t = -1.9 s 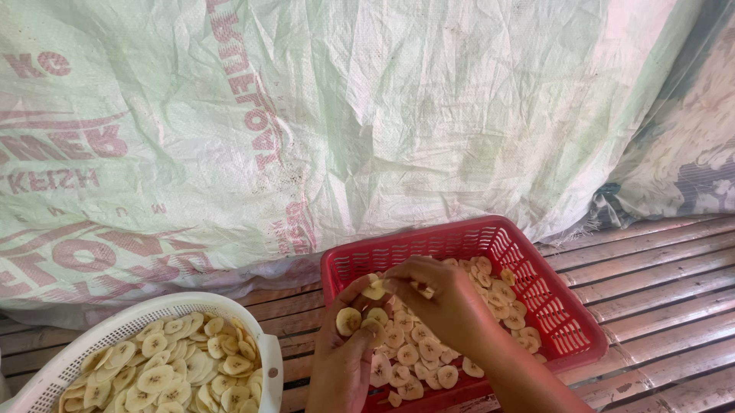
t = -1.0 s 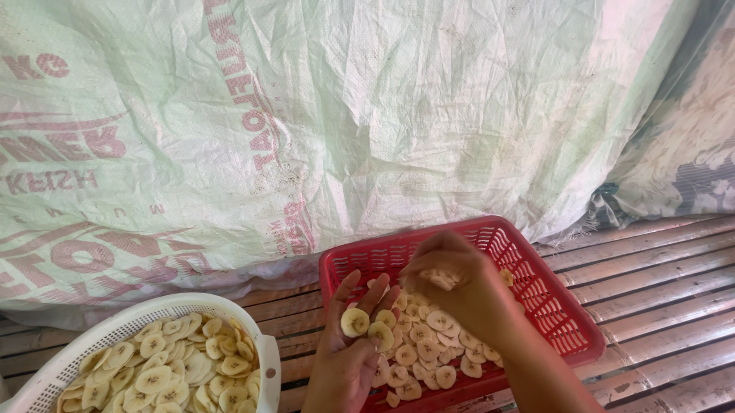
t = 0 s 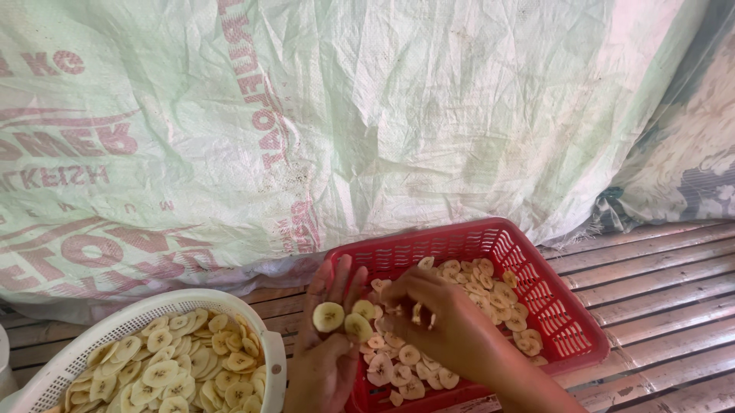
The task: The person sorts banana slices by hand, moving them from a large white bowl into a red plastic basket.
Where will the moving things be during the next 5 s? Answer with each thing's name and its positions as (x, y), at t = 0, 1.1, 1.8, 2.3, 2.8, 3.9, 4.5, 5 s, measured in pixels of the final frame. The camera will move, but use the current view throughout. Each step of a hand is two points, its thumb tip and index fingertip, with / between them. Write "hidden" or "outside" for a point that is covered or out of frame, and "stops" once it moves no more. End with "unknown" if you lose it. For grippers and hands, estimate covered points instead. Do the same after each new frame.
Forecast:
small handful of banana slices: (346, 320) (358, 323) (398, 300) hidden hidden hidden hidden hidden
large handful of banana slices: hidden hidden hidden hidden hidden (90, 340) (253, 349) (371, 295)
left hand: (351, 345)/(328, 264) (355, 335)/(308, 260) (390, 312)/(325, 261) (105, 363)/(125, 308) (101, 401)/(138, 329) (75, 334)/(87, 320) (218, 355)/(254, 320) (358, 296)/(360, 269)
right hand: (382, 321)/(381, 304) (410, 261)/(407, 250) (401, 295)/(399, 287) (438, 252)/(432, 250) (435, 260)/(427, 254) (429, 270)/(425, 269) (395, 329)/(384, 314) (397, 291)/(388, 257)

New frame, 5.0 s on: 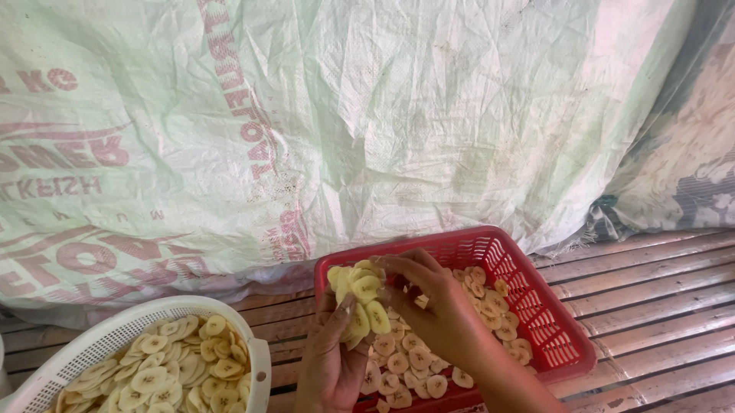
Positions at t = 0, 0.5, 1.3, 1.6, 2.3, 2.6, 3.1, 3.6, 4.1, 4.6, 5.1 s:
large handful of banana slices: (359, 298) (357, 307) (346, 306) (338, 302) (354, 309) (358, 310) (359, 313) stops
left hand: (346, 299)/(350, 273) (345, 309)/(346, 283) (338, 307)/(340, 282) (330, 303)/(329, 280) (350, 308)/(346, 286) (353, 311)/(353, 287) (356, 308)/(356, 292) (357, 309)/(358, 292) (357, 307)/(358, 290) (364, 314)/(361, 293) (361, 314)/(361, 293)
right hand: (382, 294)/(375, 262) (394, 276)/(383, 260) (409, 263)/(401, 256) (417, 267)/(404, 246) (390, 284)/(386, 269) (391, 285)/(382, 270) (382, 296)/(370, 282) (395, 279)/(388, 276) (376, 309)/(364, 292) (378, 308)/(372, 295) (407, 270)/(400, 256)

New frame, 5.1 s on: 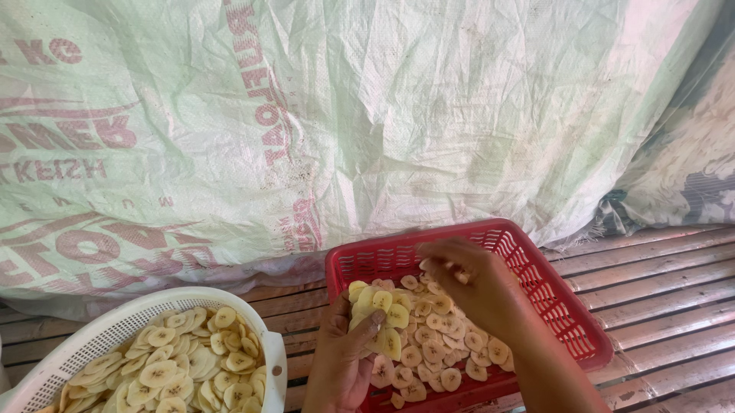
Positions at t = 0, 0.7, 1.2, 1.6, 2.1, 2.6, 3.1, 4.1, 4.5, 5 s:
large handful of banana slices: (379, 314) (380, 316) (373, 315) (370, 316) (377, 316) (372, 315) (368, 314) (352, 303) (362, 305) (358, 302)
left hand: (379, 312)/(376, 290) (383, 313)/(375, 289) (375, 311)/(369, 288) (371, 308)/(368, 291) (380, 313)/(376, 292) (381, 312)/(378, 292) (379, 310)/(376, 292) (359, 308)/(351, 281) (369, 314)/(356, 276) (354, 320)/(346, 277)
right hand: (427, 267)/(418, 253) (407, 292)/(402, 277) (455, 258)/(449, 243) (401, 309)/(390, 289) (415, 291)/(408, 278) (428, 286)/(423, 278) (435, 268)/(432, 260) (384, 319)/(376, 294) (395, 297)/(390, 284) (423, 276)/(418, 269)

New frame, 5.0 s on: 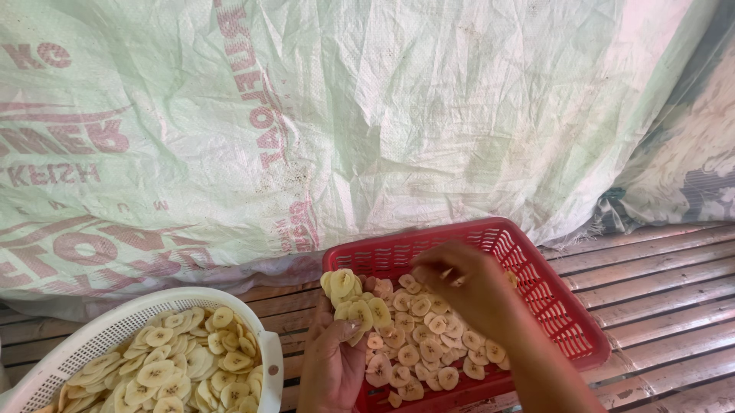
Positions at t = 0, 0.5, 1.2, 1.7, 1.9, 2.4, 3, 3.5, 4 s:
large handful of banana slices: (356, 303) (350, 303) (360, 300) (368, 303) (364, 300) (357, 298) (350, 300) (365, 306) (371, 307)
left hand: (352, 321)/(344, 278) (359, 314)/(349, 276) (378, 309)/(361, 276) (392, 320)/(375, 285) (383, 312)/(366, 276) (380, 312)/(364, 278) (351, 326)/(345, 275) (364, 318)/(364, 277) (370, 321)/(371, 282)
right hand: (421, 276)/(416, 269) (413, 288)/(406, 270) (434, 264)/(428, 252) (410, 288)/(406, 277) (451, 247)/(449, 239) (399, 303)/(392, 273) (383, 330)/(365, 321) (427, 277)/(423, 263) (396, 306)/(390, 293)

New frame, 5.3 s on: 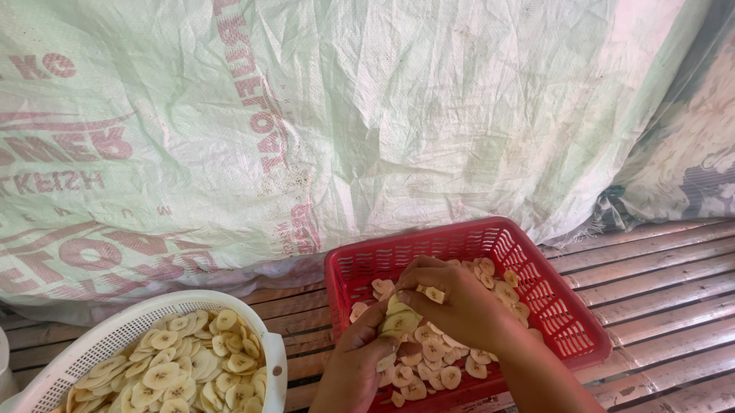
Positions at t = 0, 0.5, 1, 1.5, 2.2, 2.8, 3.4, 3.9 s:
large handful of banana slices: (400, 317) (389, 318) (360, 311) (360, 308) (372, 305) (365, 305) stops
left hand: (396, 337)/(405, 301) (388, 327)/(390, 291) (352, 317)/(358, 277) (356, 341)/(348, 270) (374, 348)/(358, 270) (367, 310)/(354, 271) (364, 306)/(354, 277) (366, 308)/(352, 277)
right hand: (403, 297)/(399, 292) (425, 271)/(423, 264) (435, 248)/(420, 252) (416, 290)/(409, 279) (384, 339)/(388, 313) (406, 314)/(405, 300) (408, 289)/(398, 282) (407, 285)/(402, 276)

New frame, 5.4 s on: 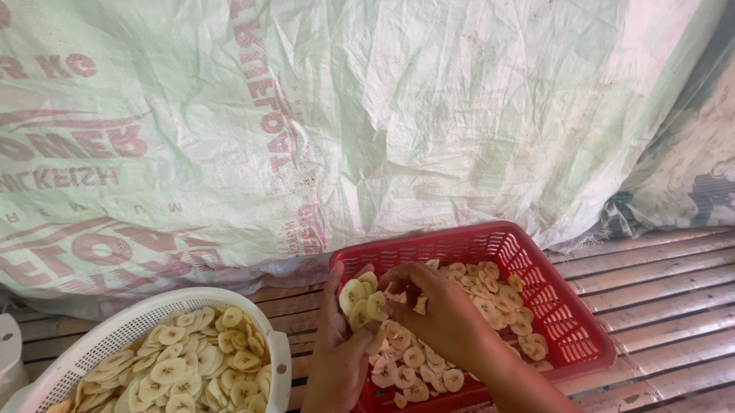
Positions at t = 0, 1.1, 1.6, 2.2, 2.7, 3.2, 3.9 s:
left hand: (374, 325)/(342, 262) (359, 341)/(328, 268) (345, 320)/(333, 270) (338, 307)/(336, 268) (353, 307)/(349, 267) (327, 296)/(341, 268) (374, 314)/(362, 269)
right hand: (386, 307)/(386, 282) (376, 342)/(365, 314) (434, 276)/(424, 270) (398, 297)/(388, 290) (380, 315)/(378, 291) (426, 288)/(427, 283) (376, 294)/(380, 282)

